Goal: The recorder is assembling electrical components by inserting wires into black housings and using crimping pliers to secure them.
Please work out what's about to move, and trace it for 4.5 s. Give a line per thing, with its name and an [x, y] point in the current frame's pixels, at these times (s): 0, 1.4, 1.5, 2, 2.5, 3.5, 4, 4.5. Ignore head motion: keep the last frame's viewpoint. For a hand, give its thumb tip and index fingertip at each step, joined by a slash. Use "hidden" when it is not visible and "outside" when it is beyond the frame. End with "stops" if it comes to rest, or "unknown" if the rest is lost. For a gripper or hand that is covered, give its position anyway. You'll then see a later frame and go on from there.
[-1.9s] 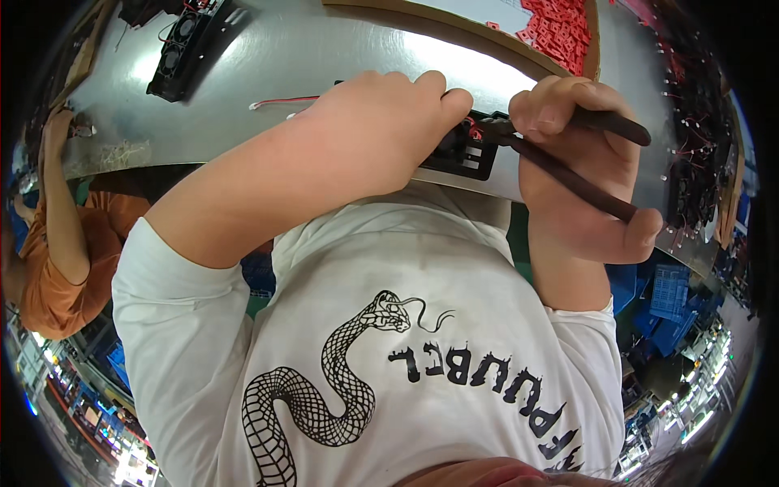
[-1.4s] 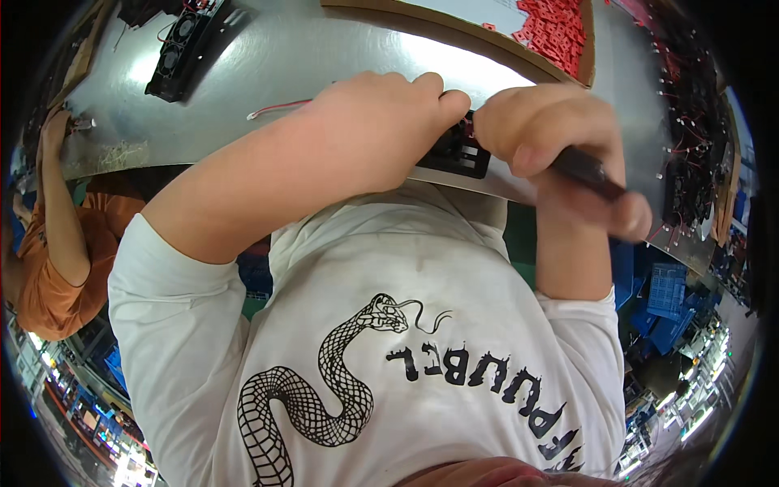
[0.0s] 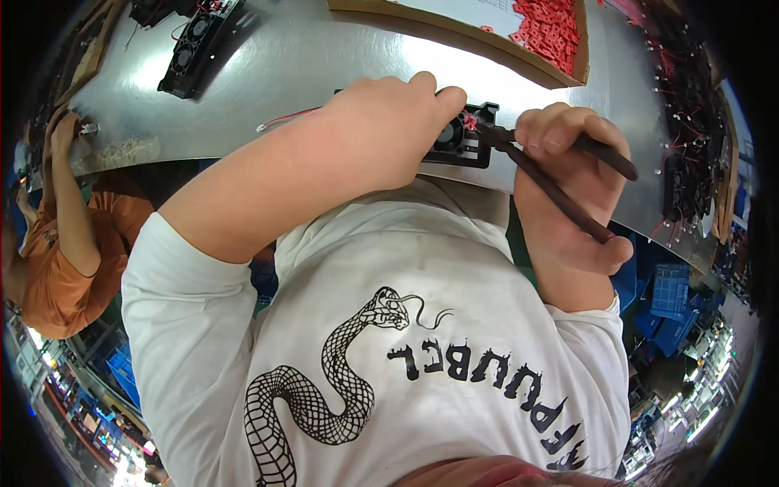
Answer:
dark-handled pliers: [536, 158] [527, 102] [550, 120] stops
black fan housing with wires: [446, 134] outside outside stops
black fan housing with wires: hidden [695, 196] [695, 196] [679, 160] [516, 176] [637, 227] [645, 209] hidden
black fan part with wire: hidden hidden hidden hidden hidden [451, 197] [451, 197] [434, 196]
right hand: [628, 288]/[591, 116] [502, 158]/[534, 92] [586, 134]/[614, 104] [655, 176]/[681, 160] [532, 214]/[575, 168] [466, 234]/[463, 236] [434, 211]/[443, 206] [418, 208]/[436, 204]

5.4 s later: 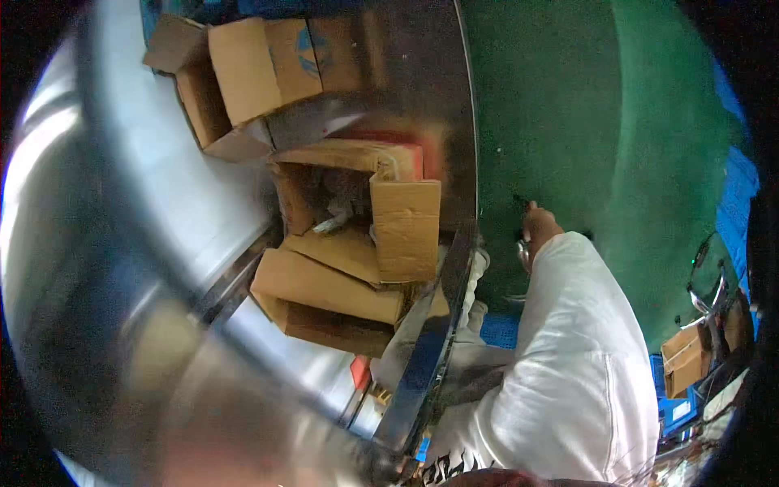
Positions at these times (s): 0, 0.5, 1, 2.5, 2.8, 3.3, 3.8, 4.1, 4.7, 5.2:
black fan housing with wires: hidden outside outside [389, 486] [391, 481] outside stops
black fan part with wire: [523, 209] [647, 177] [211, 325] hidden hidden hidden hidden hidden hidden hidden
small red plastic clip: hidden hidden hidden hidden hidden hidden hidden hidden [327, 440] [393, 459]
left hand: [364, 399]/[309, 392] [396, 440]/[325, 461] outside [419, 470]/[383, 464] [417, 468]/[387, 460] stops
right hand: [524, 217]/[529, 214] [597, 238]/[603, 254] [249, 400]/[221, 387] [402, 456]/[395, 455] [405, 445]/[384, 440] [395, 463]/[385, 461] [331, 431]/[328, 423] [331, 430]/[327, 422] [336, 443]/[330, 438] [395, 461]/[388, 459]

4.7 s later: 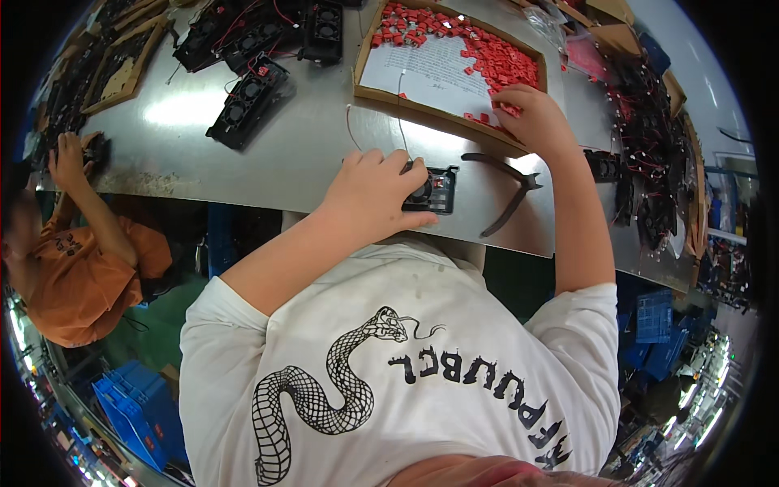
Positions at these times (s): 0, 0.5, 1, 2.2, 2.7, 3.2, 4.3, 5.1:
dark-handled pliers: [512, 184] [512, 184] [512, 184] [512, 184] [512, 184] [512, 184] [493, 176] [527, 212]
black fan housing with wires: [420, 189] [421, 190] [420, 190] [422, 189] [425, 193] [427, 192] [414, 189] [440, 205]
small red plastic clip: [439, 181] hidden hidden hidden hidden hidden [433, 180] [458, 197]
small red plastic clip: [498, 105] [444, 183] [445, 179] [452, 179] [445, 184] hidden hidden hidden
left hand: [427, 219]/[416, 170] [426, 218]/[419, 170] [427, 218]/[418, 170] [426, 221]/[418, 173] [428, 221]/[422, 172] [428, 221]/[422, 171] [417, 220]/[408, 173] [439, 233]/[443, 186]
right hand: [499, 120]/[493, 106] [451, 191]/[448, 176] [447, 189]/[456, 180] [455, 191]/[461, 186] [453, 194]/[451, 184] [460, 189]/[450, 178] [482, 241]/[487, 167] [563, 222]/[507, 208]

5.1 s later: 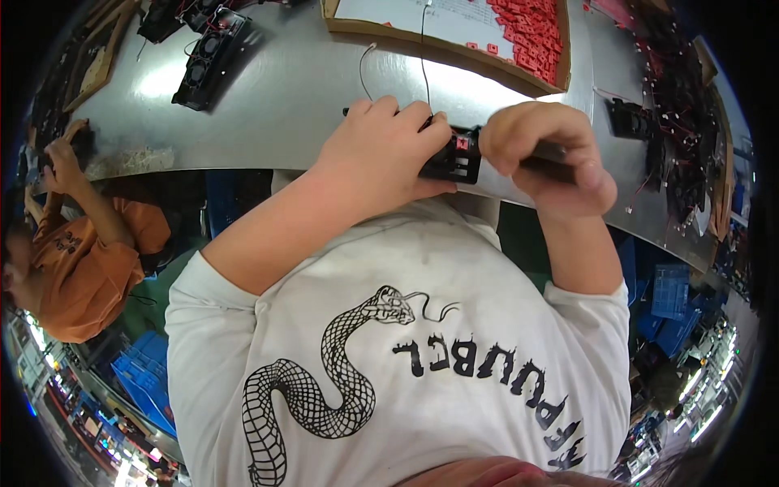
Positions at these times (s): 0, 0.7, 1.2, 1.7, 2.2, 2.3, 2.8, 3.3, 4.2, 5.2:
dark-handled pliers: [548, 164] [560, 162] [517, 142] [509, 131] [505, 151] [505, 154] [554, 174] [515, 138] [516, 168] [516, 128]
black fan housing with wires: [441, 152] [446, 153] [446, 152] [439, 167] [448, 166] [447, 167] [447, 172] [444, 156] [446, 155] outside
left hand: [441, 185]/[442, 129] [443, 187]/[439, 131] [445, 187]/[436, 133] [431, 193]/[448, 142] [447, 194]/[448, 134] [447, 195]/[447, 135] [438, 195]/[451, 143] [435, 185]/[440, 126] [443, 189]/[443, 127] [200, 6]/outside
right hand: [598, 184]/[520, 157] [679, 232]/[602, 159] [639, 191]/[569, 99] [614, 166]/[497, 159] [618, 239]/[531, 103] [617, 241]/[531, 105] [620, 216]/[524, 195] [643, 191]/[574, 84] [612, 275]/[592, 154] [504, 159]/[530, 94]

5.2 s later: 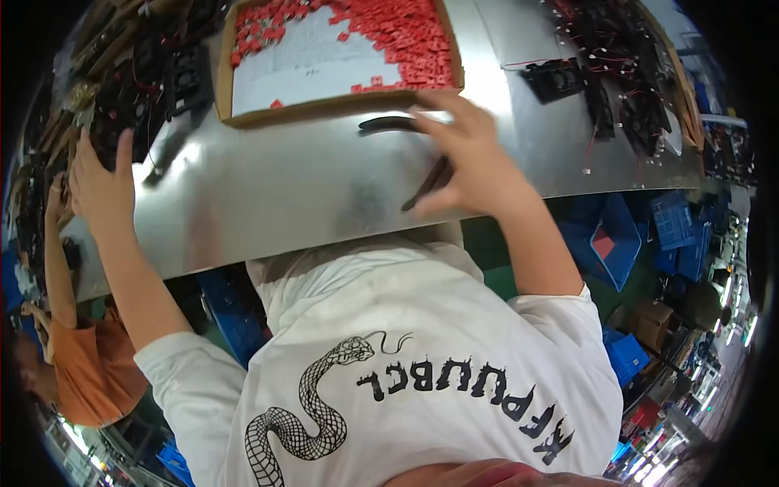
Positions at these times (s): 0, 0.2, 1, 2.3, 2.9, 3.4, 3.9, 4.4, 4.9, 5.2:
dark-handled pliers: [428, 149] [439, 134] stops
black fan housing with wires: [112, 131] [118, 178] stops
black fan housing with wires: [555, 80] [561, 82] [369, 184] [286, 185] [314, 210] [307, 207] [310, 203] [310, 205] [311, 210] [315, 210]
small red plastic clip: hidden hidden hidden [357, 7] [363, 180] [346, 180] stops
left hand: [130, 132]/[92, 125] [169, 143]/[133, 119] [421, 238]/[360, 125] [316, 200]/[272, 157] [342, 241]/[298, 170] [334, 231]/[298, 171] [337, 227]/[304, 170] stops
right hand: [435, 180]/[434, 108] [559, 99]/[580, 70] [400, 235]/[350, 200] [354, 15]/[357, 1] [363, 190]/[368, 165] [378, 190]/[380, 167] [357, 178]/[347, 158] [396, 75]/[397, 68] [358, 185]/[348, 180] [360, 187]/[349, 181]

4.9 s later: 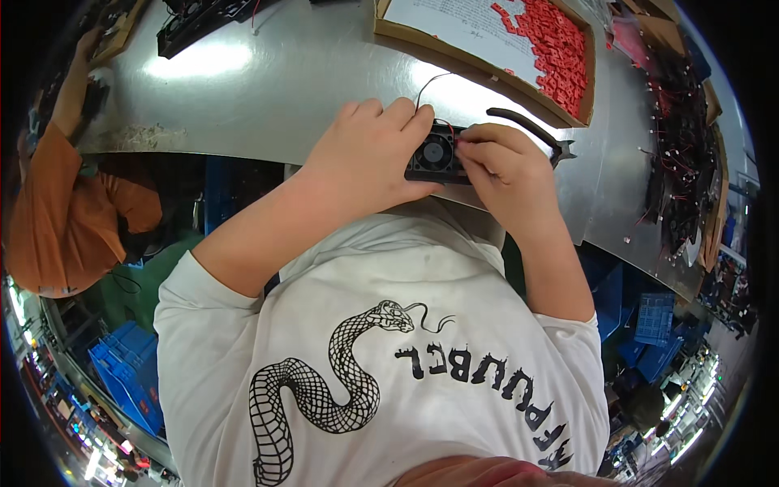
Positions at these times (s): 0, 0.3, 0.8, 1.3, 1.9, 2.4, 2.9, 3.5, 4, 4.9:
dark-handled pliers: [547, 141] [547, 141] [525, 149] [578, 167] [601, 192] [553, 169] [544, 169] [574, 189] [544, 183] [550, 182]
black fan housing with wires: [428, 153] [431, 156] [425, 148] [454, 162] [462, 164] [458, 166] [460, 165] [461, 175] stops
small red plastic clip: [456, 142] [456, 142] [456, 143] [482, 157] [489, 158] [485, 157] [486, 156] [488, 173] stops
left hand: [428, 184]/[425, 117] [430, 184]/[426, 118] [425, 184]/[419, 112] [446, 192]/[455, 124] [457, 197]/[458, 130] [458, 200]/[452, 128] [459, 199]/[453, 126] [455, 208]/[460, 139] [461, 209]/[455, 144] [456, 210]/[460, 139]
right hand: [467, 154]/[464, 145] [466, 157]/[463, 147] [496, 204]/[511, 131] [659, 189]/[562, 160] [641, 175]/[546, 157] [657, 221]/[604, 132] [650, 220]/[598, 130] [670, 241]/[610, 155] [637, 248]/[576, 139] [647, 239]/[599, 138]

